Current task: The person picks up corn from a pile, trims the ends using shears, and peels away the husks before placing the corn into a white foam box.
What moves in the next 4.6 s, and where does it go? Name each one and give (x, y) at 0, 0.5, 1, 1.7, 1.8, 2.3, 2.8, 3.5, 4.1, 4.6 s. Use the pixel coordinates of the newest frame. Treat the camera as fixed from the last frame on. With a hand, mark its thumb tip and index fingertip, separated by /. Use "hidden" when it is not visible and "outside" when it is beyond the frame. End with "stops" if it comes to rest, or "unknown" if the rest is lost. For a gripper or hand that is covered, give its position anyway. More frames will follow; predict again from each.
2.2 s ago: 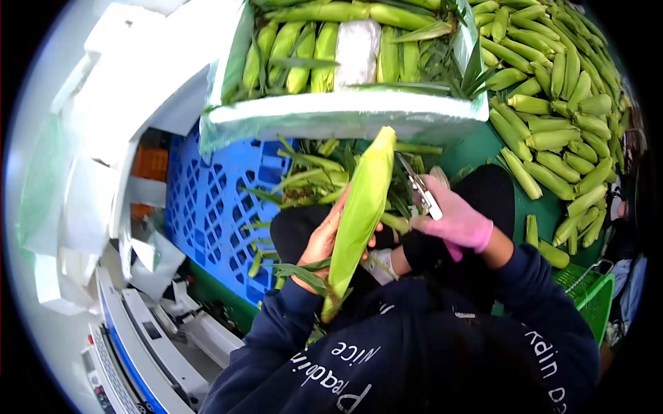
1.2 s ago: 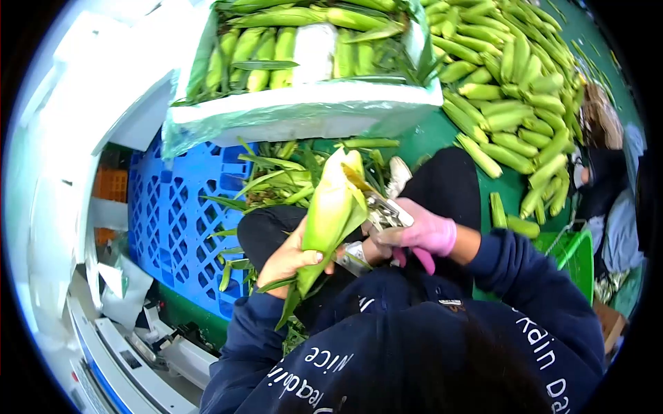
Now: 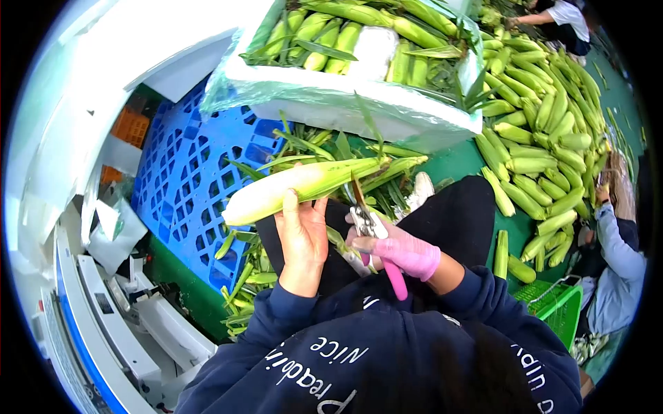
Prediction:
pink-handled shears: (368, 223) (409, 205) (395, 203) (505, 186) (542, 176) (508, 157) (444, 179) (404, 229) (404, 222) (383, 224)
green ear of corn: (295, 187) (324, 182) (347, 190) (490, 162) (536, 151) hidden hidden hidden hidden hidden
green ear of corn: (417, 33) (417, 33) (417, 33) (417, 33) (417, 33) (425, 43) (384, 128) (346, 240) (303, 171) (332, 190)
left hand: (290, 190)/(284, 171) (298, 182)/(321, 170) (325, 190)/(345, 178) (475, 144)/(475, 118) (463, 75)/(457, 70) (412, 44)/(423, 30) (373, 119)/(399, 130) (344, 263)/(359, 234) (263, 160)/(289, 149) (294, 179)/(322, 171)
right hand: (354, 242)/(349, 224) (396, 221)/(387, 207) (387, 227)/(391, 207) (498, 189)/(483, 177) (545, 168)/(533, 161) (506, 155)/(497, 153) (437, 207)/(422, 170) (406, 257)/(398, 233) (393, 248)/(390, 223) (371, 245)/(369, 225)

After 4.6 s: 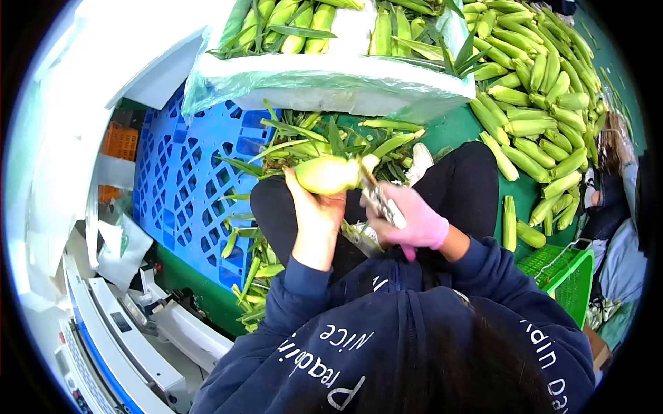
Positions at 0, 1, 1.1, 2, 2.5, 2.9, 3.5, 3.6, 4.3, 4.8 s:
pink-handled shears: (383, 204) (408, 219) (425, 211) (442, 183) (503, 153) (598, 101) (544, 179) (550, 177) (451, 169) (383, 217)
green ear of corn: (326, 174) (318, 176) (311, 168) (403, 180) (458, 172) (583, 84) hidden hidden hidden hidden
green ear of corn: outside outside outside outside outside outside outside outside (371, 175) (297, 178)
left hand: (285, 168)/(314, 156) (334, 166)/(325, 156) (332, 167)/(301, 136) (407, 189)/(389, 187) (436, 123)/(437, 122) outside outside outside (366, 212)/(349, 170) (267, 171)/(314, 149)
right hand: (373, 227)/(368, 206) (415, 249)/(388, 238) (422, 249)/(398, 224) (419, 198)/(420, 171) (495, 163)/(482, 149) (585, 91)/(579, 90) (539, 177)/(533, 170) (543, 178)/(536, 167) (458, 201)/(446, 146) (383, 225)/(368, 228)

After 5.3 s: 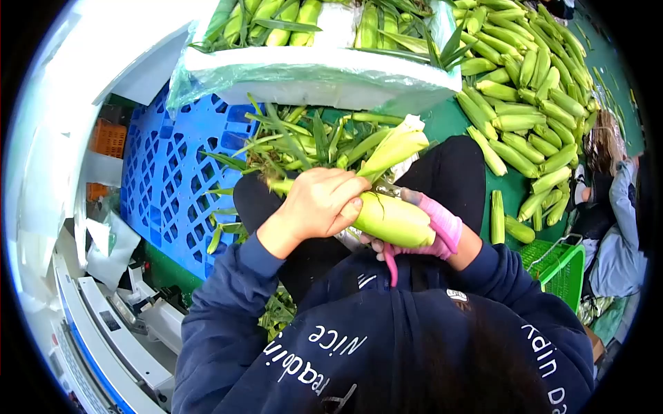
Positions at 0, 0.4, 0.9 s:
pink-handled shears: (392, 193) (417, 203) (407, 203)
green ear of corn: (378, 215) (379, 205) (349, 202)
left hand: (354, 197)/(363, 186) (278, 128)/(260, 116) (337, 186)/(370, 214)
right hand: (400, 191)/(365, 211) (400, 230)/(383, 205) (406, 239)/(398, 183)

